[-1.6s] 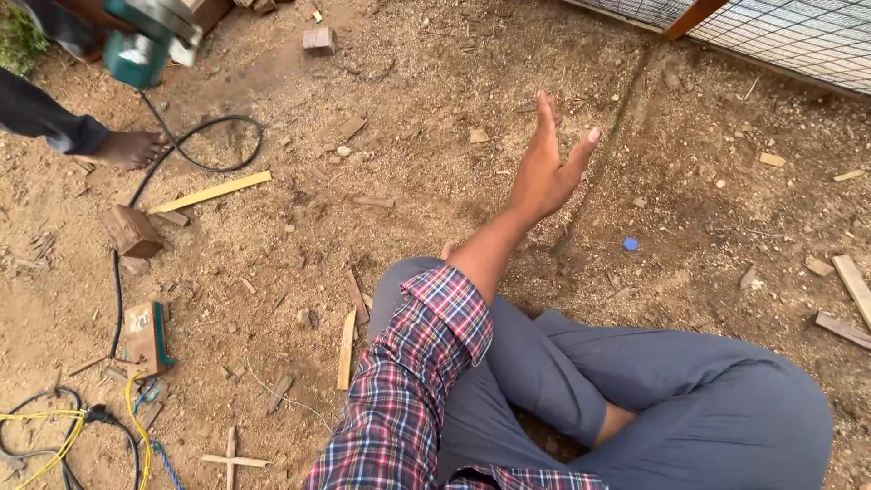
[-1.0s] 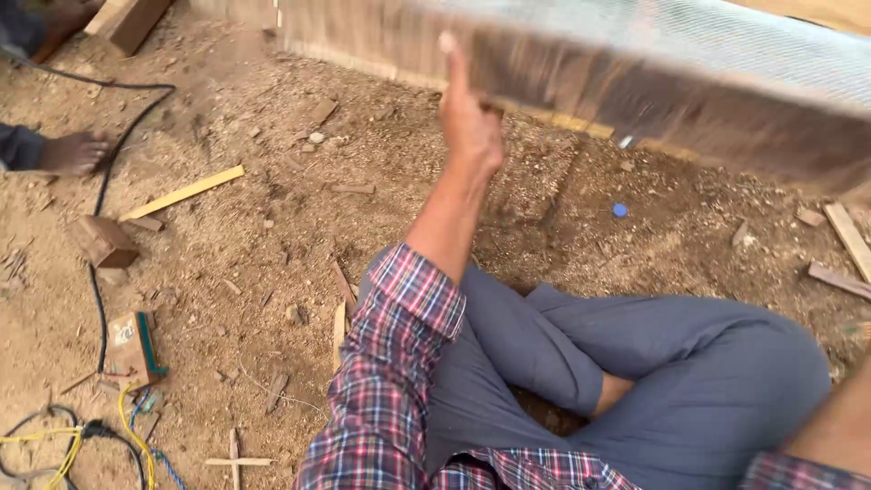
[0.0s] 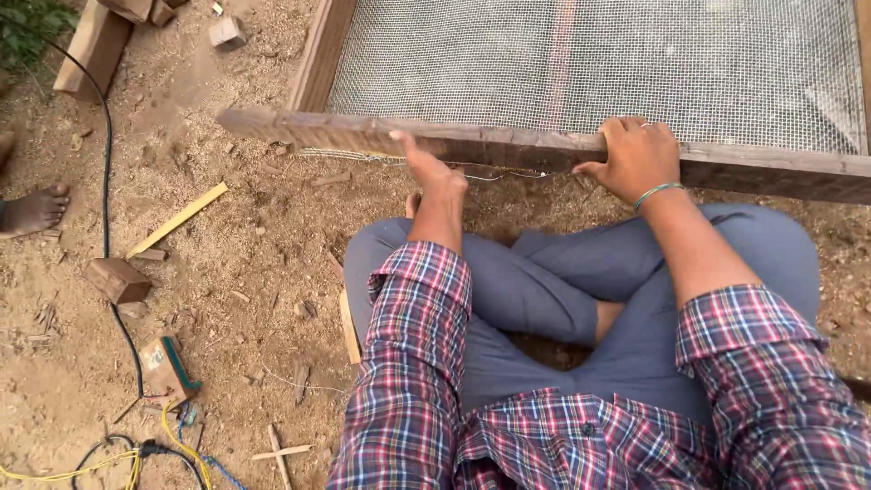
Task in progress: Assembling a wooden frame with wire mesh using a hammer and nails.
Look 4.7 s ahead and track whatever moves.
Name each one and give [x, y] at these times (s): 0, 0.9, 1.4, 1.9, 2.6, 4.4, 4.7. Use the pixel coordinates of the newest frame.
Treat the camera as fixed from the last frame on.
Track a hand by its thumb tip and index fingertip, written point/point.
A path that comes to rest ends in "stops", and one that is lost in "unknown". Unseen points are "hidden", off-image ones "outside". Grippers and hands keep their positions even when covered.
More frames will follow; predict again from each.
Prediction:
wooden frame with wire mesh: [572, 75] [557, 156] stops
wooden-handled hammer: hidden hidden outside outside outside outside [747, 271]
left hand: [398, 130]/[417, 133] [555, 144]/[534, 99] [582, 124]/[575, 82] [555, 119]/[541, 77] [551, 108]/[536, 82] [548, 115]/[540, 114] [556, 115]/[547, 112]
right hand: [572, 171]/[611, 138] [613, 163]/[628, 155] outside outside outside unknown

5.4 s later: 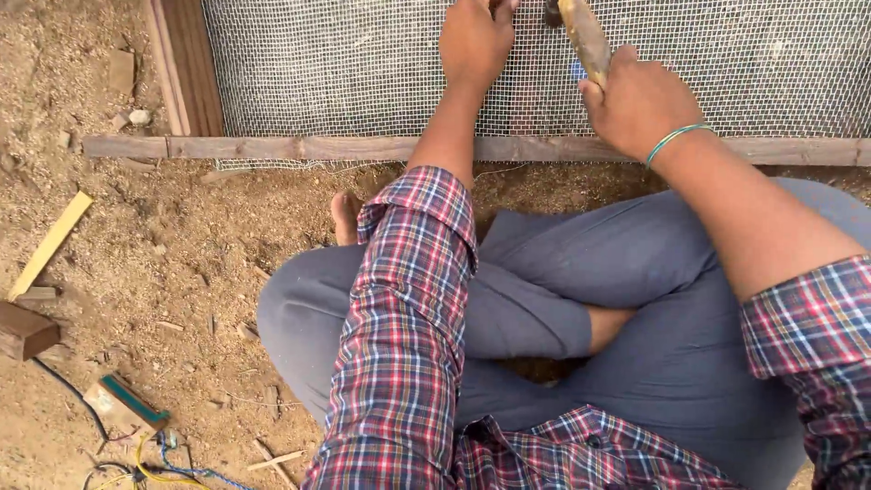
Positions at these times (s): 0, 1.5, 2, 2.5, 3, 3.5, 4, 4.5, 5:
wooden-handled hammer: [585, 41] [597, 34] [613, 26] [615, 12] [578, 9] outside outside outside outside
left hand: [515, 0]/[505, 9] [511, 13]/[500, 20] [519, 9]/[506, 18] [556, 26]/outside [540, 37]/outside [542, 39]/outside [539, 36]/outside stops
right hand: [586, 87]/[625, 81] [573, 57]/[602, 35] [577, 57]/[613, 42] [589, 59]/[627, 45] [568, 59]/[600, 47] [578, 46]/[608, 29] [575, 26]/[612, 11] [594, 8]/outside outside

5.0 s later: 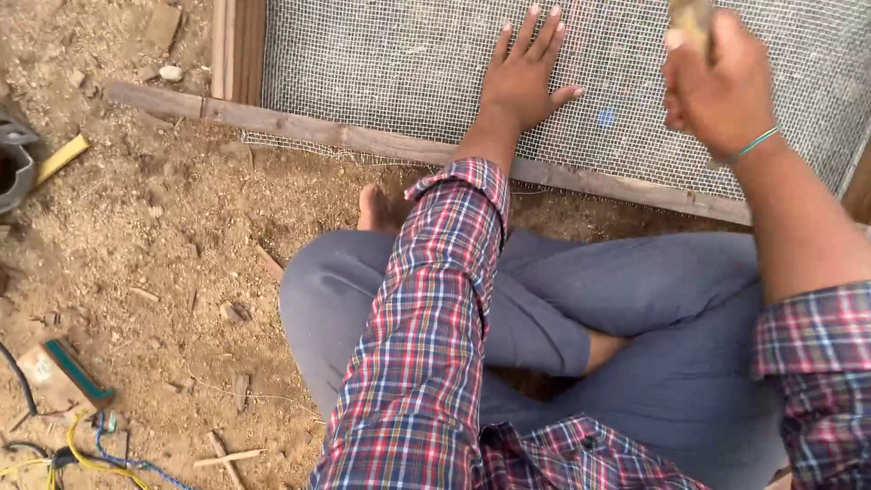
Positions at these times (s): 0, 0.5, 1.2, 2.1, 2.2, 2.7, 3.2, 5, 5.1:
wooden-handled hammer: [691, 19] [656, 32] [628, 69] [621, 75] [641, 59] [613, 86] [656, 327] [650, 407] [650, 407]
left hand: [578, 91]/[562, 27] [576, 97]/[557, 34] [578, 99]/[559, 36] [576, 99]/[557, 35] [576, 98]/[558, 32] [574, 101]/[553, 36] [573, 95]/[556, 25] [835, 311]/outside [832, 315]/[857, 296]
right hand: [663, 39]/[678, 59] [651, 78]/[677, 75] [650, 113]/[675, 93] [640, 114]/[662, 90] [642, 109]/[668, 85] [629, 123]/[656, 108] [668, 377]/[645, 353] [775, 289]/[765, 295] [791, 287]/[769, 296]

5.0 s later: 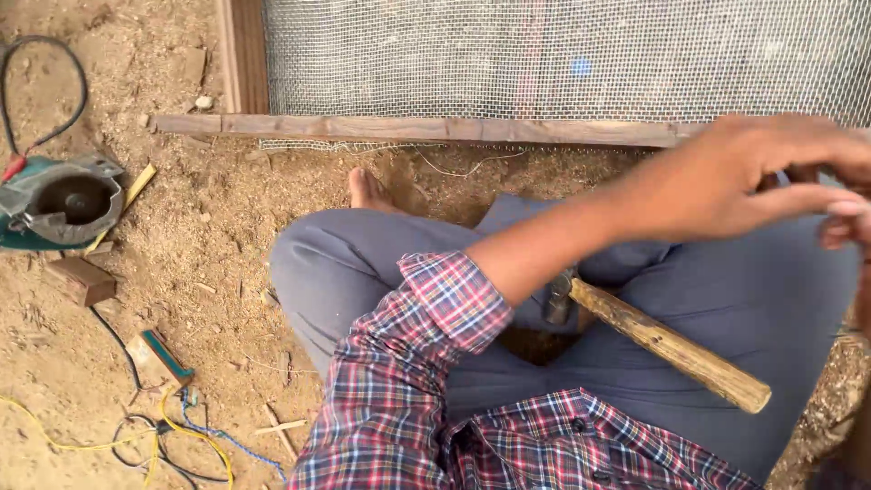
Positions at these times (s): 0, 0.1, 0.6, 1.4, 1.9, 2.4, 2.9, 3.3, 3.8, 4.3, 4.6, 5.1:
wooden-handled hammer: [653, 336] [653, 336] [626, 305] [682, 58] [640, 62] [624, 72] [628, 53] [581, 43] [569, 46] [567, 60] [591, 36] [558, 45]
small metal nail: hidden [810, 170] [674, 105] [546, 44] [543, 43] [545, 48] [548, 48] [543, 49] [543, 51] [545, 52] hidden hidden
left hand: [843, 209]/outside [835, 212]/[861, 186] [494, 27]/[497, 33] [552, 43]/[552, 42] [546, 41]/[545, 43] [549, 48]/[541, 48] [552, 48]/[541, 47] [547, 50]/[541, 47] [547, 53]/[539, 48] [544, 55]/[535, 36] [542, 61]/[546, 10] [544, 60]/[555, 5]
right hand: [842, 222]/[830, 230] [837, 209]/[811, 222] [611, 330]/[624, 278] [688, 58]/[682, 69] [645, 65]/[632, 60] [608, 100]/[618, 73] [612, 71]/[624, 85] [585, 92]/[603, 45] [578, 89]/[607, 34] [573, 112]/[598, 63] [584, 103]/[632, 32] [577, 102]/[614, 57]

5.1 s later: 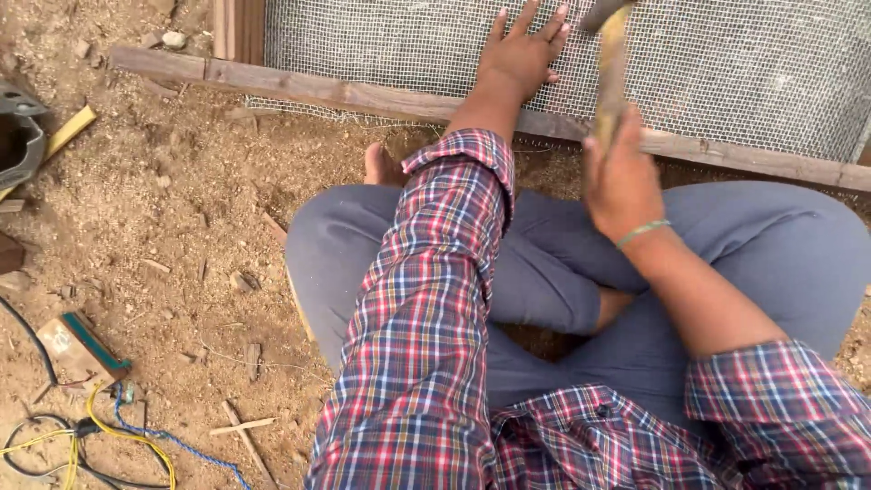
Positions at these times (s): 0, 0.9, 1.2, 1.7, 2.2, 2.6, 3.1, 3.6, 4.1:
wooden-handled hammer: [611, 75] [629, 64] [640, 59] [643, 64] [646, 66] [635, 40] [651, 50] [628, 75] [625, 73]
left hand: [552, 77]/[569, 23] [552, 78]/[568, 23] [551, 76]/[571, 21] [550, 76]/[569, 21] [549, 79]/[564, 25] [542, 81]/[554, 23] [541, 96]/[556, 33] [534, 115]/[553, 43] [531, 119]/[548, 46]
right hand: [601, 132]/[649, 94] [611, 129]/[673, 87] [608, 128]/[661, 77] [609, 135]/[662, 81] [613, 140]/[663, 90] [615, 107]/[657, 60] [647, 109]/[685, 57] [649, 125]/[656, 78] [636, 113]/[663, 85]

